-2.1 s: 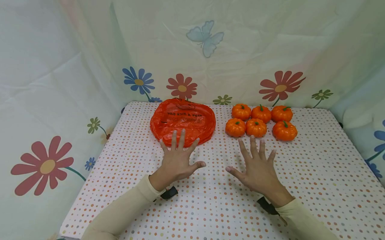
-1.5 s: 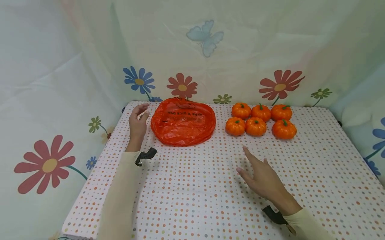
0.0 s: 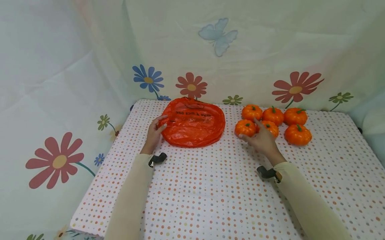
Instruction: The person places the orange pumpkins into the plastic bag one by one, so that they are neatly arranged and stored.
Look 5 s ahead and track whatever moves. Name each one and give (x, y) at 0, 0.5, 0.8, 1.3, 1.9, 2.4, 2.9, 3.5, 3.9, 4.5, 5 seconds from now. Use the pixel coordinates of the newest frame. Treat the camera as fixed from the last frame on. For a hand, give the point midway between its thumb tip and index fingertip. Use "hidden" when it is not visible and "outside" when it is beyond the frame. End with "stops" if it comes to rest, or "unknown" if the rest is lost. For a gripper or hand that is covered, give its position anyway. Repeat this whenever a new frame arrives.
small orange pumpkin: (245, 129) (243, 131) (243, 131) (243, 131) (238, 123) (224, 114) (196, 107) (189, 112) (185, 113) stops
right hand: (257, 127) (255, 131) (255, 132) (255, 132) (250, 124) (234, 113) (208, 106) (200, 111) (196, 111) stops

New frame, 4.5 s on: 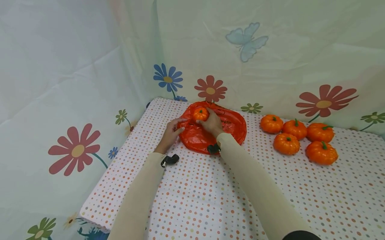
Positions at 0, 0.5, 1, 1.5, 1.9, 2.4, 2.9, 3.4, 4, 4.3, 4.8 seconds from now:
small orange pumpkin: (286, 144) (286, 144) (286, 144) (286, 144) (286, 144) (286, 143) (286, 144) (286, 143) (286, 142) (283, 140) (267, 132)
right hand: (211, 114) (211, 114) (223, 116) (270, 126) (305, 135) (298, 143) (300, 144) (300, 144) (298, 142) (296, 140) (279, 133)

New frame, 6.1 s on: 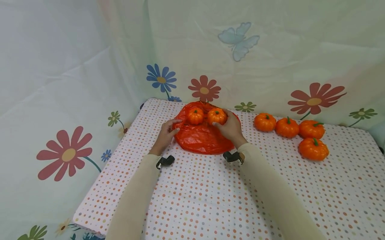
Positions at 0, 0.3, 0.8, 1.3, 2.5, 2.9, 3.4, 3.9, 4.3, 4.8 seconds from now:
right hand: (228, 116) (226, 117) (225, 116) (223, 116) (309, 151) (333, 158) (335, 154) (330, 152) stops

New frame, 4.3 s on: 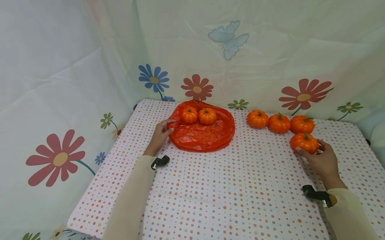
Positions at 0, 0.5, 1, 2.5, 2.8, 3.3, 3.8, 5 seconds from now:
small orange pumpkin: (304, 143) (306, 144) (308, 143) (246, 121) (230, 115) (225, 116) (223, 117) (220, 119)
right hand: (320, 146) (322, 146) (324, 145) (260, 122) (244, 115) (239, 116) (236, 118) (269, 117)

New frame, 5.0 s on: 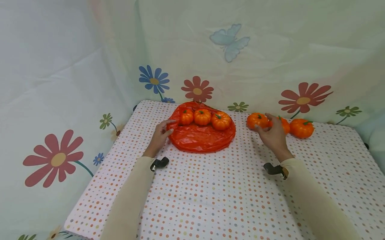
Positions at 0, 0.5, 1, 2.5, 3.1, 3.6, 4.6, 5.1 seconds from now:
small orange pumpkin: (257, 121) (258, 121) (256, 121) (255, 120) (250, 117) (230, 117) (186, 130) (184, 131)
right hand: (269, 120) (269, 120) (267, 119) (267, 120) (262, 118) (242, 118) (196, 129) (196, 129)

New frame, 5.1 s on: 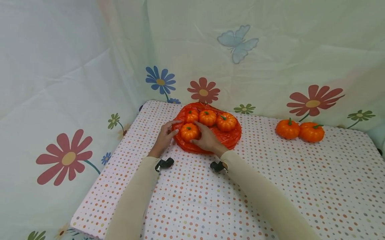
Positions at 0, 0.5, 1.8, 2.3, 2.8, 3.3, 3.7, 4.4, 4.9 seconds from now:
small orange pumpkin: (288, 129) (288, 129) (287, 128) (284, 128) (284, 127) (278, 125) (258, 126) (214, 132) (208, 133)
right hand: (201, 131) (237, 122) (300, 127) (297, 128) (296, 127) (290, 125) (269, 127) (225, 132) (218, 133)

